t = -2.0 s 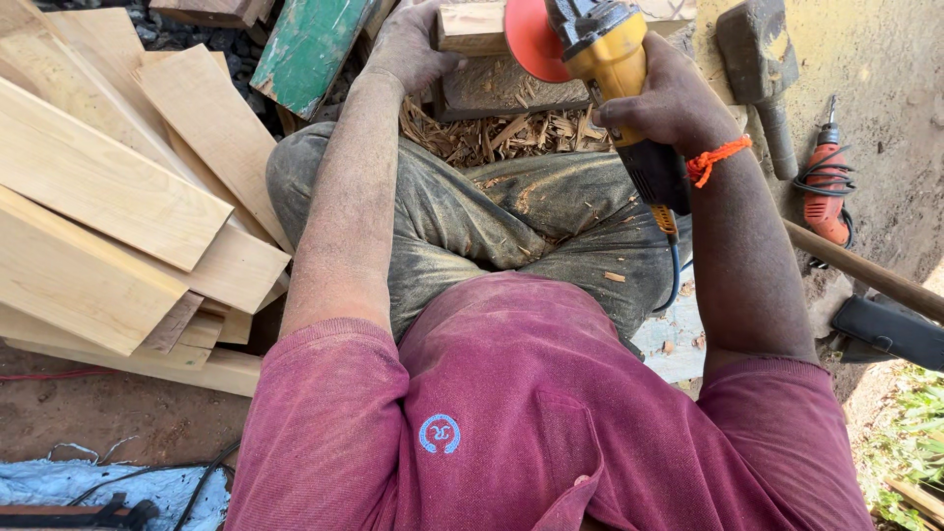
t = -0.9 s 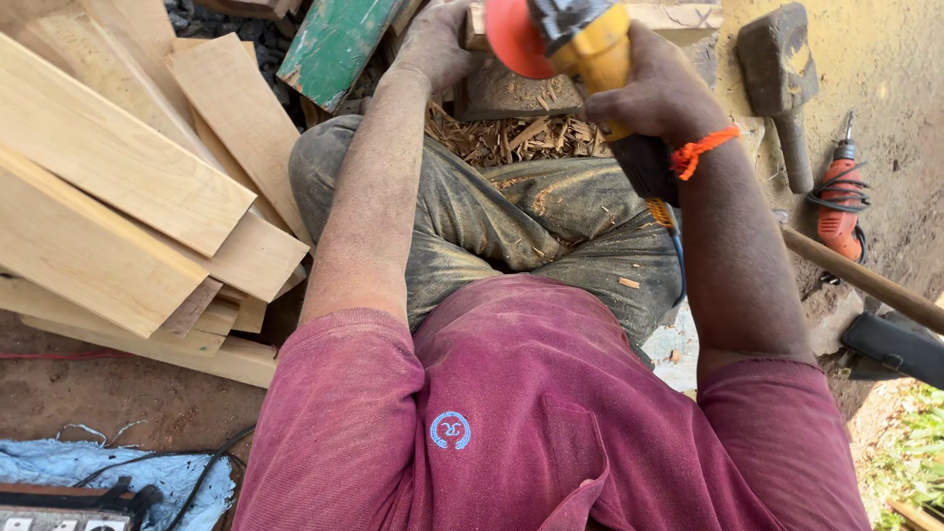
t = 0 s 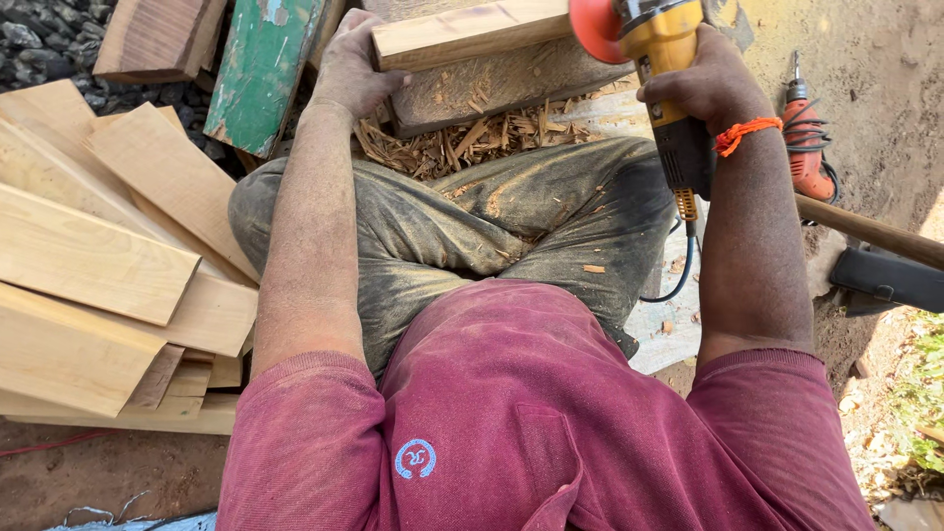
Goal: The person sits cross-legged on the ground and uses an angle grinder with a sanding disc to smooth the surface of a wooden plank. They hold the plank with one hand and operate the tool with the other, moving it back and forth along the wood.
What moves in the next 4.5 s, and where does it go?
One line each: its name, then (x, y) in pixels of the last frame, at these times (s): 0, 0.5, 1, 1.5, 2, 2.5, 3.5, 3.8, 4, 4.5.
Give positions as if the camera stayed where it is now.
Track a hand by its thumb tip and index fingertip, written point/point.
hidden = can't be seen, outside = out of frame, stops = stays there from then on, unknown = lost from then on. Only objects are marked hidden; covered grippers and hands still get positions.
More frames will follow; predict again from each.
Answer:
yellow angle grinder: (665, 62) (551, 63) (567, 63) (640, 58) (709, 59) (576, 60) (695, 47) (683, 48) (684, 38) (669, 40)
pale wooden plank: (504, 30) (426, 38) (434, 35) (493, 25) (500, 28) (445, 35) (506, 17) stops
left hand: (411, 81)/(399, 35) (416, 77)/(403, 32) (416, 76)/(404, 29) (418, 75)/(405, 29) (414, 77)/(402, 38) (437, 69)/(425, 25) (423, 69)/(411, 22) stops
right hand: (641, 94)/(659, 45) (545, 103)/(552, 33) (562, 107)/(567, 32) (620, 99)/(634, 38) (684, 84)/(698, 48) (571, 100)/(580, 33) (675, 78)/(693, 36) (662, 76)/(682, 32) (664, 69)/(678, 27) (652, 75)/(664, 28)

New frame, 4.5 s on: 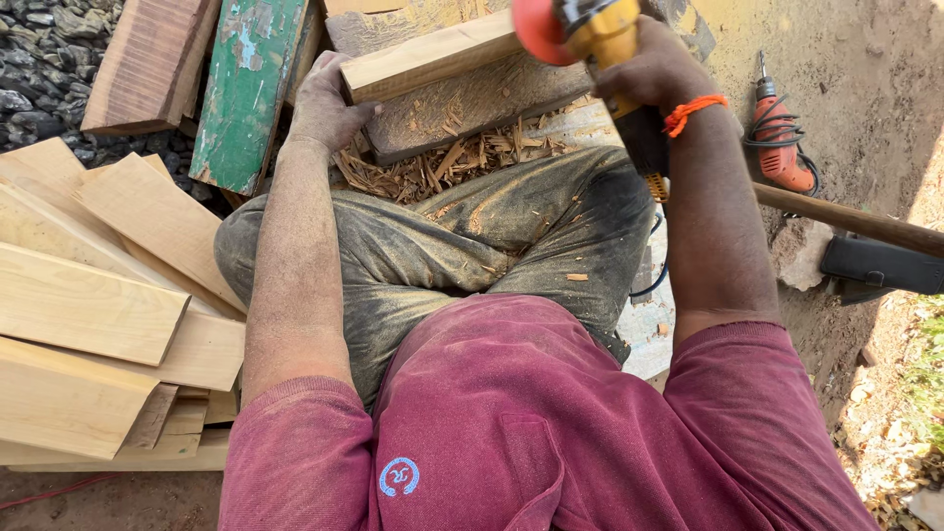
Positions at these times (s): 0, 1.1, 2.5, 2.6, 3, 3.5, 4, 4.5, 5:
yellow angle grinder: (614, 53) (668, 108) (577, 78) (583, 77) (547, 66) (486, 79) (461, 86) (465, 86) (555, 77)
pale wooden plank: (457, 49) (442, 58) (458, 56) (467, 56) (437, 62) (526, 31) (516, 35) (520, 35) (442, 61)
left hand: (381, 109)/(368, 68) (352, 89)/(316, 47) (391, 101)/(372, 56) stops
right hand: (601, 87)/(608, 42) (669, 117)/(643, 95) (558, 115)/(570, 55) (560, 113)/(572, 52) (539, 112)/(557, 48) (495, 121)/(502, 57) (471, 131)/(475, 69) (473, 128)/(475, 59) (547, 118)/(551, 56)

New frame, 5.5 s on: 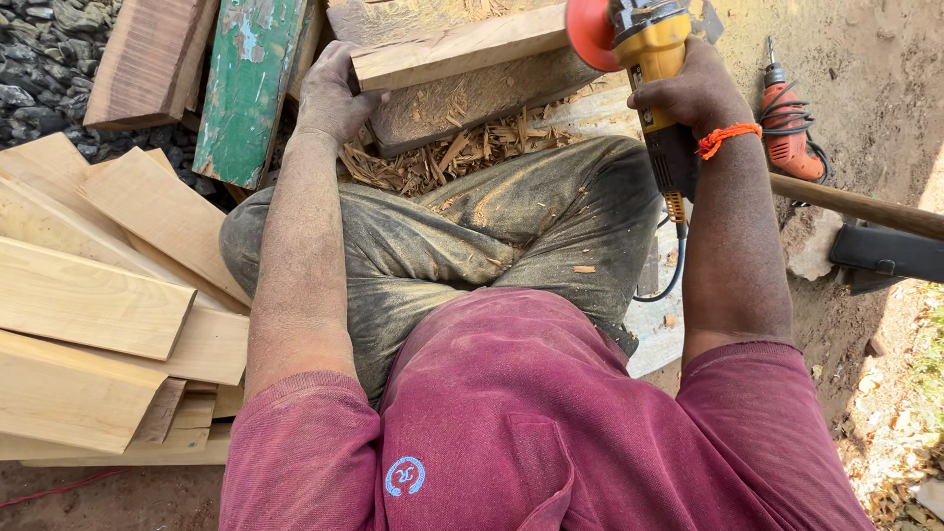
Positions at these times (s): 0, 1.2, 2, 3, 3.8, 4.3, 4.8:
yellow angle grinder: (653, 68) (624, 56) (623, 60) (573, 61) (499, 77) (600, 66) (602, 68)
pale wooden plank: (475, 44) (474, 43) (478, 41) (460, 52) (536, 19) (472, 45) (478, 48)
right hand: (631, 100)/(653, 55) (610, 100)/(641, 46) (597, 100)/(630, 42) (554, 108)/(584, 36) (506, 127)/(517, 62) (587, 107)/(603, 51) (585, 109)/(604, 54)

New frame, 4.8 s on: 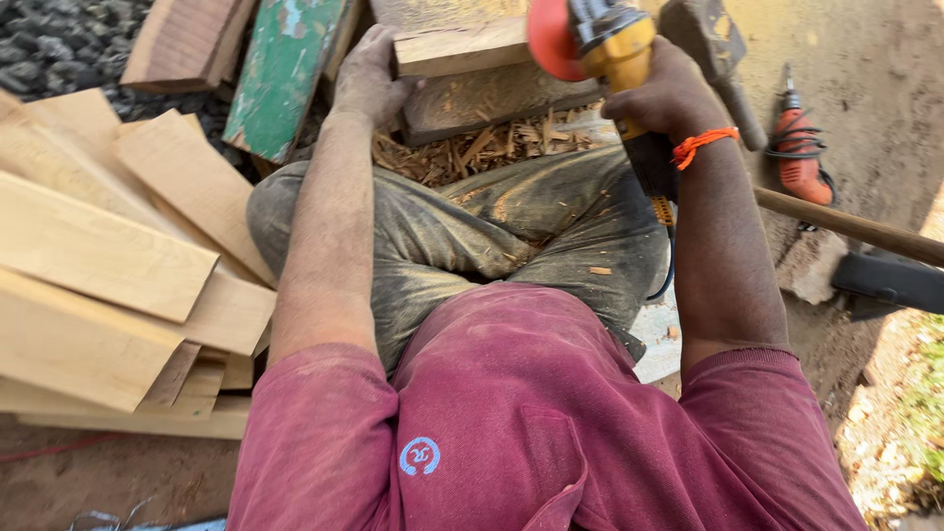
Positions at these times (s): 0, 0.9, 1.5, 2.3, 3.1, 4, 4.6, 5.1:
yellow angle grinder: (625, 71) (659, 73) (680, 66) (551, 75) (566, 74) (662, 80) (699, 90) (716, 131)
pale wooden plank: (504, 43) (520, 31) (524, 33) (440, 48) (461, 42) (527, 34) (540, 30) (788, 75)
left hand: (422, 84)/(408, 36) (412, 82)/(398, 36) (410, 84)/(395, 40) (415, 83)/(401, 35) (416, 84)/(404, 40) (415, 86)/(400, 47) (409, 86)/(395, 46) (572, 145)/(573, 129)
right hand: (606, 109)/(628, 58) (640, 108)/(664, 62) (655, 99)/(686, 57) (546, 113)/(560, 51) (562, 115)/(574, 54) (643, 115)/(660, 66) (673, 108)/(684, 83) (716, 139)/(694, 117)

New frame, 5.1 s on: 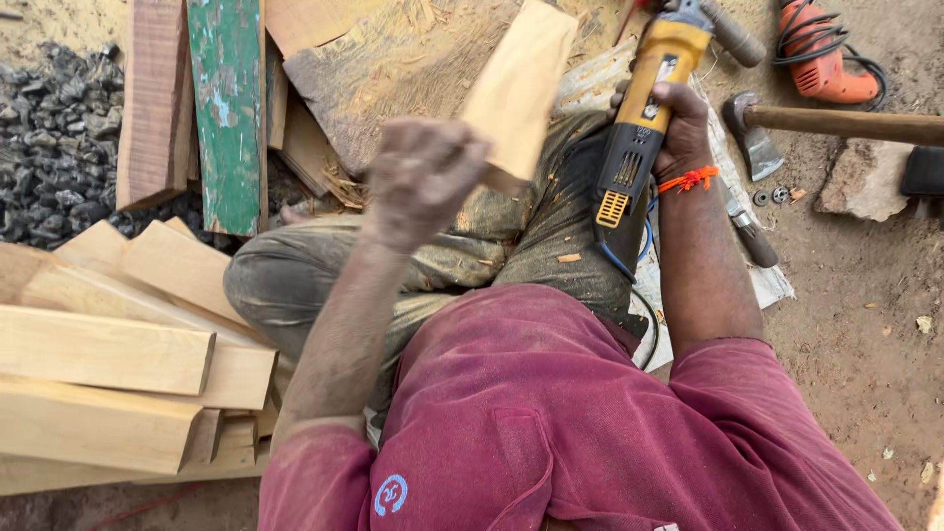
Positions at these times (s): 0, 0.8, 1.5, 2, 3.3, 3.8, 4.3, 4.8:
yellow angle grinder: (658, 80) (658, 74) (660, 87) (646, 85) (581, 77) (536, 87) (492, 138) (483, 111)
pale wooden plank: (516, 91) (604, 86) (396, 64) hidden (380, 111) stops
left hand: (484, 157)/(471, 146) (560, 103)/(554, 75) (342, 99)/(267, 73) unknown
right hand: (657, 90)/(633, 72) (664, 80)/(633, 65) (662, 95)/(637, 79) (645, 101)/(618, 82) (578, 105)/(563, 59) (562, 108)/(532, 57) (588, 162)/(524, 131) (592, 167)/(622, 113)

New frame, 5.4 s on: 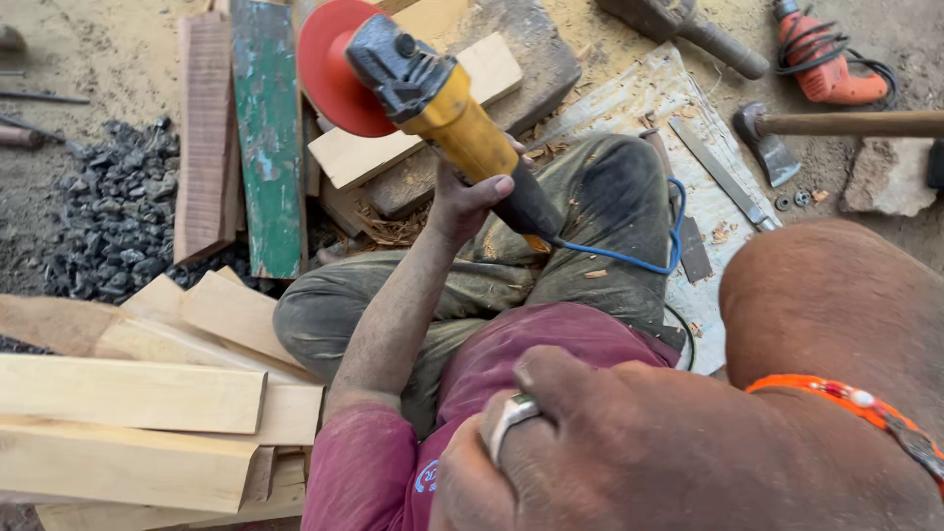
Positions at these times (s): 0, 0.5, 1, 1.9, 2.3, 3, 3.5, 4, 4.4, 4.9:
yellow angle grinder: (460, 130) (483, 163) (512, 145) (549, 159) (541, 158) (523, 157) (496, 168) (496, 168) (475, 159) (460, 161)
left hand: (508, 183)/(502, 135) (529, 208)/(529, 160) (539, 188)/(546, 142) (557, 167)/(580, 151) (547, 163)/(567, 143) (536, 168)/(556, 150) (508, 175)/(527, 156) (505, 171)/(528, 154) (482, 162)/(505, 146) (466, 161)/(488, 145)
right hand: (539, 493)/(499, 443) (511, 242)/(497, 142) (519, 219)/(517, 140) (549, 214)/(543, 141) (544, 211)/(539, 136) (530, 215)/(527, 141) (510, 218)/(498, 151) (505, 213)/(491, 146) (492, 207)/(474, 143) (482, 207)/(460, 144)

